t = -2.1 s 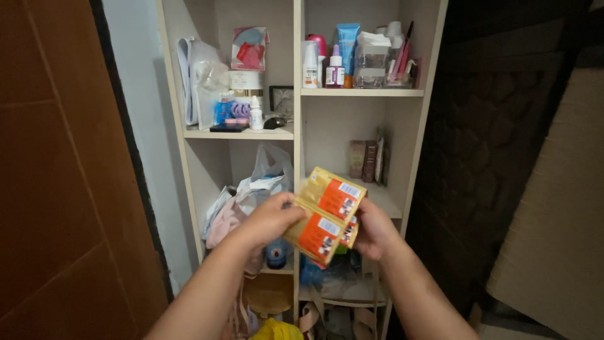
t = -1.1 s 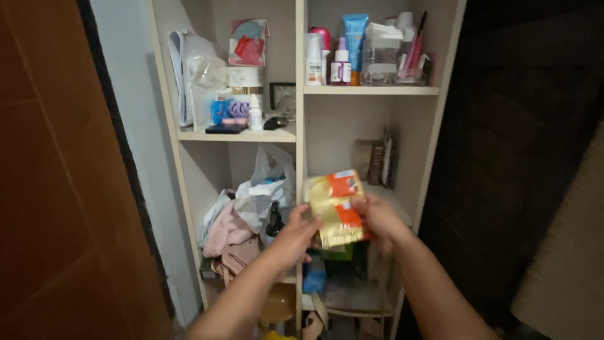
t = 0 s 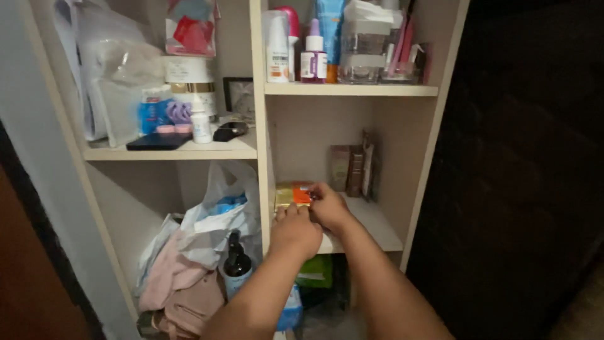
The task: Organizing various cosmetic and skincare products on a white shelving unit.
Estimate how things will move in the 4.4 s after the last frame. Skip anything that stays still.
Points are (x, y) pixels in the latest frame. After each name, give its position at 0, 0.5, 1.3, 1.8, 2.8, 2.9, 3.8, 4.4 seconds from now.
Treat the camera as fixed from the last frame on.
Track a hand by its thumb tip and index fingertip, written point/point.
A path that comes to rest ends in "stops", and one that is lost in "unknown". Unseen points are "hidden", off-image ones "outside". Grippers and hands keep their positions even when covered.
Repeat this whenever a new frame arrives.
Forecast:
left hand: (314, 226)/(301, 208) (302, 256)/(304, 232) outside outside outside outside outside outside
right hand: (308, 202)/(308, 191) (312, 217)/(315, 198) outside outside outside outside outside outside

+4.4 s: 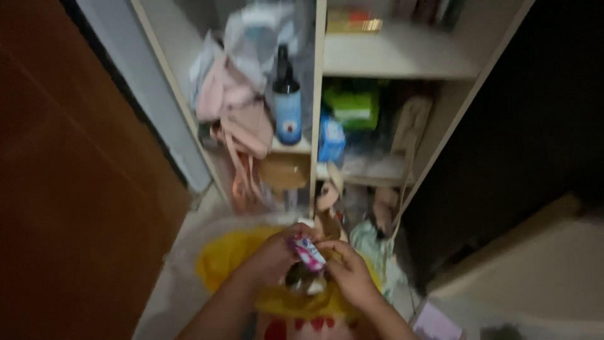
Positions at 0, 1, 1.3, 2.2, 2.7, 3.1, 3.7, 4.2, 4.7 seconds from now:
yellow plastic bag: (278, 269) hidden hidden (286, 261) (278, 258) (272, 270) (286, 290) stops
small pink and white box: (309, 252) (359, 6) (362, 8) hidden hidden hidden hidden (360, 7) (360, 7)
slim pink bottle with white cap: hidden hidden hidden hidden hidden (282, 275) (290, 270) (349, 194) (419, 11)
white tube with pink mark: hidden hidden hidden hidden (301, 279) (308, 271) (319, 259) hidden hidden
left hand: (304, 235)/(312, 235) (351, 118)/(358, 115) (357, 133)/(363, 131) (297, 290)/(290, 280) (288, 299)/(285, 281) (281, 283)/(281, 261) (279, 242)/(287, 246) (345, 164)/(363, 164) (426, 14)/(421, 5)
right hand: (330, 256)/(323, 246) (374, 9)/(386, 0) (370, 21)/(373, 21) (319, 259)/(310, 258) (310, 293)/(311, 265) (319, 279)/(322, 275) (334, 262)/(335, 258) (344, 205)/(341, 193) (428, 52)/(442, 25)

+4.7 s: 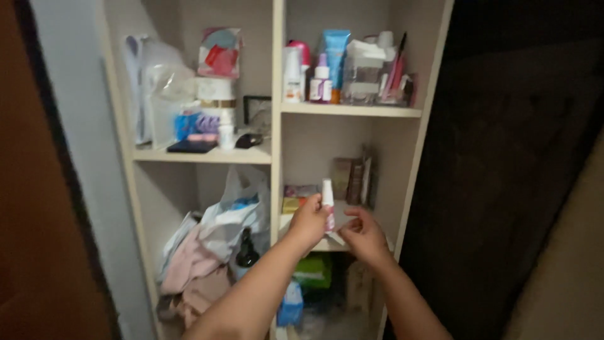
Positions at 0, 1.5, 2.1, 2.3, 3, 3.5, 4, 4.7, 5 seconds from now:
slim pink bottle with white cap: (327, 205) (325, 190) (319, 178) stops
white tube with pink mark: hidden hidden outside outside outside outside (307, 224) (323, 172) (326, 176)
left hand: (331, 208)/(328, 201) (322, 208)/(317, 197) outside outside outside outside (310, 238)/(303, 238) (314, 178)/(311, 178) (317, 179)/(310, 178)
right hand: (338, 229)/(344, 212) (344, 226)/(357, 209) (335, 240)/(339, 231) outside outside outside (329, 236)/(326, 227) (344, 221)/(346, 220) (345, 221)/(347, 220)

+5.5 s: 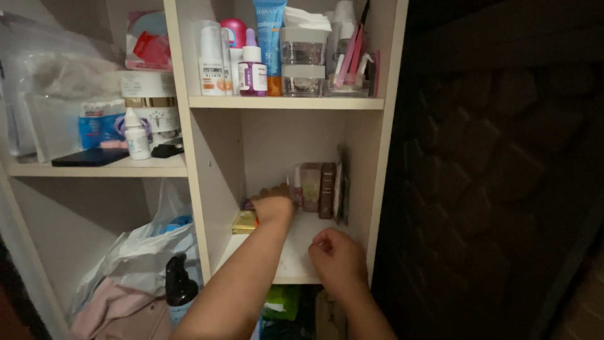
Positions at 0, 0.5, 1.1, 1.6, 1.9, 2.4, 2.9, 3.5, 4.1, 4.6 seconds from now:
left hand: (286, 197)/(283, 191) (288, 205)/(284, 192) (306, 204)/(289, 183) outside/(240, 339) outside outside outside outside outside outside
right hand: (315, 247)/(318, 245) (320, 250)/(322, 248) (324, 241)/(324, 241) (272, 305)/(271, 300) outside outside outside outside outside outside

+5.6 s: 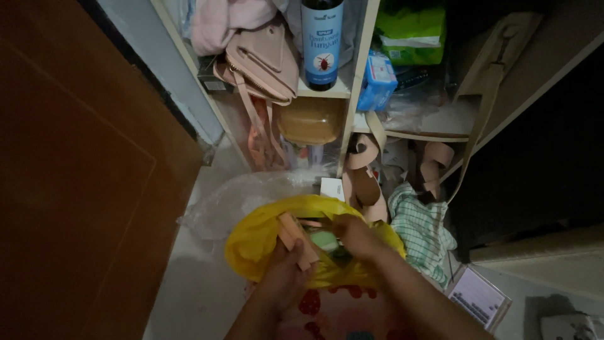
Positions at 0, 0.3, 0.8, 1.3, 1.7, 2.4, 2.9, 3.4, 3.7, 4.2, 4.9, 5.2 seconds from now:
slim peach box: (290, 245) (293, 245) (294, 246) (290, 246) (291, 248) (283, 249) (285, 250) (302, 255) (316, 242) (483, 6) outside outside
slim peach box: (299, 238) (303, 240) (304, 241) (297, 240) (306, 254) (292, 249) (293, 250) (311, 255) (327, 242) (533, 5) outside outside
thin makeup brush: hidden hidden hidden hidden (321, 262) (300, 246) (301, 245) (318, 256) (337, 243) (469, 144) hidden hidden
small teal bottle: hidden hidden hidden hidden hidden hidden (334, 239) (349, 240) (363, 226) outside outside outside
left hand: (298, 240)/(299, 230) (305, 242)/(304, 235) (301, 240)/(302, 235) (301, 242)/(301, 235) (312, 259)/(313, 245) (297, 253)/(300, 248) (299, 250)/(307, 249) (317, 256)/(324, 255) (339, 245)/(347, 234) (586, 32)/outside outside outside
right hand: (340, 228)/(331, 223) (324, 247)/(321, 239) (333, 240)/(334, 238) (346, 218)/(351, 219) (322, 226)/(314, 226) (331, 263)/(329, 242) (336, 238)/(338, 239) (357, 226)/(357, 233) (357, 226)/(350, 221) outside outside outside

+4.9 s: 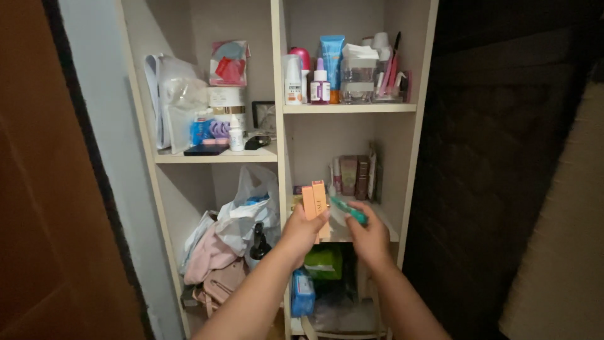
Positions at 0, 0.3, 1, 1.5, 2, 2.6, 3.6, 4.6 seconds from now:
slim peach box: (310, 210) (309, 203) (314, 196) (326, 197) (315, 197) (328, 199) (308, 195) (325, 199)
slim peach box: (321, 208) (320, 201) (324, 194) (336, 197) (325, 194) (339, 198) (338, 205) (336, 203)
small teal bottle: (349, 211) (346, 212) (337, 207) (346, 214) (343, 210) hidden hidden hidden
left hand: (327, 212)/(321, 208) (325, 206)/(319, 200) (328, 197)/(321, 192) (338, 211)/(333, 204) (331, 202)/(327, 197) (333, 209)/(331, 201) (302, 196)/(306, 190) (327, 205)/(325, 198)
right hand: (350, 217)/(351, 206) (347, 229)/(348, 213) (345, 223)/(346, 210) (342, 226)/(348, 209) (343, 226)/(347, 214) (336, 208)/(345, 195) (342, 201)/(345, 203) (336, 208)/(338, 204)

